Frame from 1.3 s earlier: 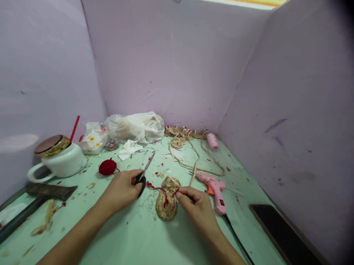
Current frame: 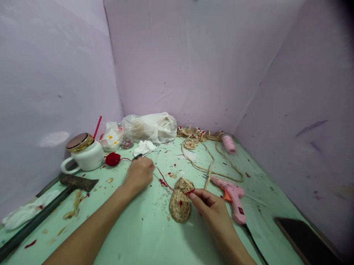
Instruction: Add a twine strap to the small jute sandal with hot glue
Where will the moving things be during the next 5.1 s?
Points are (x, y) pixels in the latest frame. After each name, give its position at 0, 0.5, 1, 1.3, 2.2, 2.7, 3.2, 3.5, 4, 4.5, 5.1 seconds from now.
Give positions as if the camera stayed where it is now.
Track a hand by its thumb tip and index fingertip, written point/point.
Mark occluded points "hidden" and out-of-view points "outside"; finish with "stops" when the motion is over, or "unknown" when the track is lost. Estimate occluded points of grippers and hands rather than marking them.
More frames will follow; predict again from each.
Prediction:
black-handled scissors: (139, 156) (132, 157) stops
braided jute twine: (210, 172) (210, 172) (209, 177) (208, 179) (204, 179) (205, 180) (188, 166) (182, 166) (185, 173) (207, 169) (178, 155)
left hand: (148, 165)/(149, 166) (168, 180)/(171, 173) (179, 210)/(198, 206) (174, 205)/(182, 209) (178, 191)/(180, 196) (172, 185)/(172, 191) (153, 166)/(152, 171) (154, 172)/(156, 172) (165, 183)/(164, 185) (165, 189)/(163, 192) (158, 177)/(152, 183)
right hand: (189, 193)/(187, 195) (188, 195)/(185, 200) (181, 207)/(180, 216) (181, 204)/(183, 215) (186, 200)/(186, 207) (184, 207)/(181, 206) (198, 168)/(194, 167) (196, 163)/(191, 162) (193, 181)/(190, 168) (173, 180)/(168, 184) (197, 152)/(197, 151)

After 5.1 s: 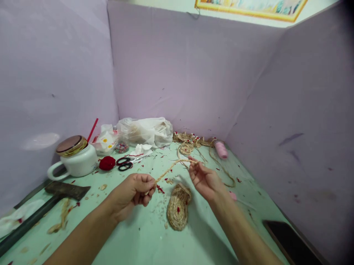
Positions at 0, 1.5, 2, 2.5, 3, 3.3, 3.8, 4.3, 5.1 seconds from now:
braided jute twine: (178, 161) (193, 179) (199, 175) (201, 174) (205, 171) (200, 169) (192, 173) (211, 179) (213, 182)
left hand: (159, 184)/(152, 190) (175, 206)/(168, 217) (173, 209)/(165, 219) (171, 207)/(163, 216) (169, 195)/(166, 201) (176, 189)/(174, 191) (180, 197)/(177, 201) (168, 201)/(169, 200) (163, 210)/(170, 208)
right hand: (195, 159)/(196, 158) (191, 167)/(191, 173) (201, 163)/(200, 168) unknown

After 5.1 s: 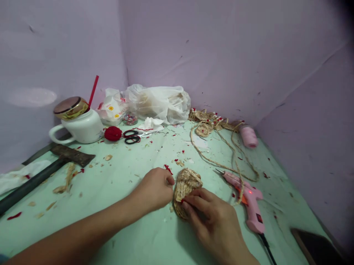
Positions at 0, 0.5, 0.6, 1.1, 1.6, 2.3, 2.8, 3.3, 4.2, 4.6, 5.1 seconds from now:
braided jute twine: (240, 175) (239, 178) (239, 176) (240, 180) (217, 178) stops
left hand: (169, 192)/(176, 192) (172, 195)/(177, 202) (169, 193)/(173, 198) (169, 190)/(170, 196) (169, 195)/(171, 202) (168, 197)/(172, 201) (168, 198)/(173, 201) (172, 196)/(176, 200) (170, 197)/(173, 203) (169, 197)/(173, 202) (167, 197)/(171, 200)
right hand: (188, 204)/(181, 205) (189, 200)/(182, 192) (199, 201)/(191, 192) (225, 202)/(217, 198) (202, 209)/(198, 210) (201, 209)/(194, 204) (200, 209)/(195, 204) (201, 209)/(194, 211) (202, 210)/(196, 215) stops

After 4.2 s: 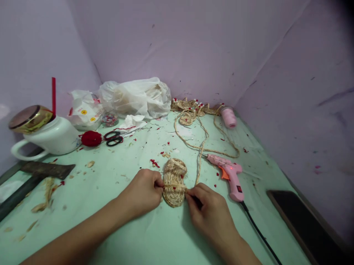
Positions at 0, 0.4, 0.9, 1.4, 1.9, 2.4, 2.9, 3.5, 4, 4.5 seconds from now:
small jute sandal: (174, 183) (174, 183) (174, 183) (174, 183) (173, 183) (176, 179) (176, 201) (167, 212) (165, 217) (163, 220)
braided jute twine: (199, 165) (199, 166) (199, 165) (198, 176) (197, 158) (204, 155) (208, 151) (207, 153) (207, 155) (203, 159)
left hand: (157, 190)/(162, 195) (157, 191)/(162, 194) (155, 191)/(160, 193) (155, 191)/(161, 195) (158, 187)/(157, 195) (163, 180)/(164, 181) (170, 180)/(169, 184) (173, 196)/(170, 185) (165, 198)/(169, 193) (164, 196)/(167, 194)
right hand: (189, 195)/(185, 200) (190, 196)/(186, 199) (190, 196)/(186, 199) (191, 195)/(189, 186) (177, 188)/(176, 188) (183, 194)/(182, 192) (181, 176)/(175, 179) (175, 190)/(175, 194) (176, 196)/(176, 201) (173, 195)/(173, 196)

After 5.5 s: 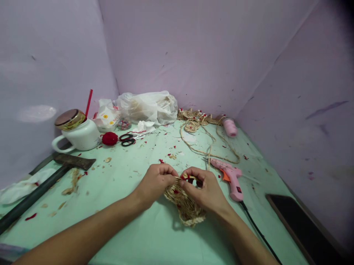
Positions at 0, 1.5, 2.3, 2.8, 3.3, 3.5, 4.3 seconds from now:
small jute sandal: (184, 202) (172, 171) (169, 165) (170, 165) (172, 165) stops
braided jute twine: (209, 155) (216, 155) (213, 157) (213, 159) (214, 158) (213, 152) (211, 158)
left hand: (177, 180)/(178, 180) (165, 172)/(165, 176) (159, 170)/(160, 172) (161, 171)/(161, 171) stops
right hand: (183, 181)/(181, 181) (176, 169)/(169, 163) (166, 166)/(168, 161) (167, 167)/(169, 162) (167, 167)/(169, 161) (172, 165)/(176, 158) (171, 172)/(167, 178)

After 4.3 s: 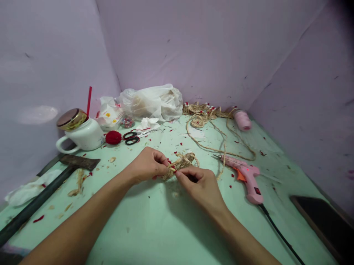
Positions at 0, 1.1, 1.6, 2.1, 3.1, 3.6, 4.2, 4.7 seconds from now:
small jute sandal: (180, 164) (181, 164) (178, 166) (174, 168) (171, 173) stops
right hand: (178, 173)/(174, 179) (177, 175)/(173, 177) (179, 172)/(175, 175) (180, 166)/(176, 167) (177, 170)/(172, 168) (178, 172)/(173, 168) (179, 170)/(173, 168) (175, 173)/(171, 168)

